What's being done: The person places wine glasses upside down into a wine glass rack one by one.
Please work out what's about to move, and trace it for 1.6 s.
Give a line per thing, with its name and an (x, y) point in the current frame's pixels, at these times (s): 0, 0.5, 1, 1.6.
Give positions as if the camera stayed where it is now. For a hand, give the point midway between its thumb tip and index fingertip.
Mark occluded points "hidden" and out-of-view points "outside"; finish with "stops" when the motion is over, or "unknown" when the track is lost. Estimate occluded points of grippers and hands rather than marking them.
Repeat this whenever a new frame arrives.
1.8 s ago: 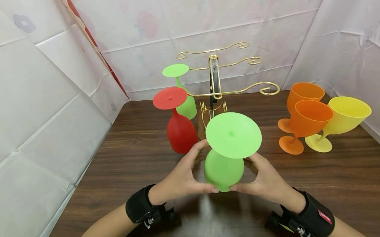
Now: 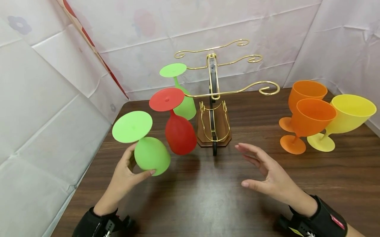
green plastic wine glass: (148, 150) (145, 119) (148, 101) (157, 83)
left hand: (144, 156) (140, 126) (144, 108) (152, 93)

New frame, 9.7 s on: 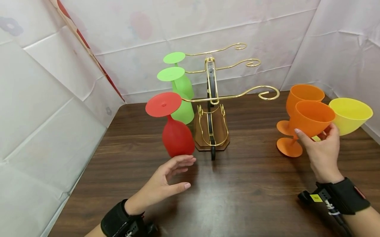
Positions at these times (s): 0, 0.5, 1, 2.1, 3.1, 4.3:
orange plastic wine glass: (308, 122) (295, 125) (264, 149) (216, 164) (228, 185) hidden
left hand: (186, 171) (187, 170) (188, 170) (207, 163) (222, 191) unknown
right hand: (305, 124) (291, 129) (263, 151) (217, 163) (228, 167) unknown

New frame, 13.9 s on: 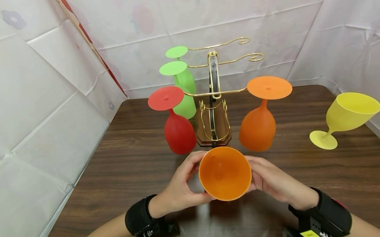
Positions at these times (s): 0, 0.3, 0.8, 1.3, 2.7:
orange plastic wine glass: (224, 174) (232, 186) (235, 189) (228, 178) (238, 163)
left hand: (210, 177) (216, 184) (207, 173) (210, 172) (208, 175)
right hand: (230, 165) (228, 170) (231, 171) (225, 175) (236, 168)

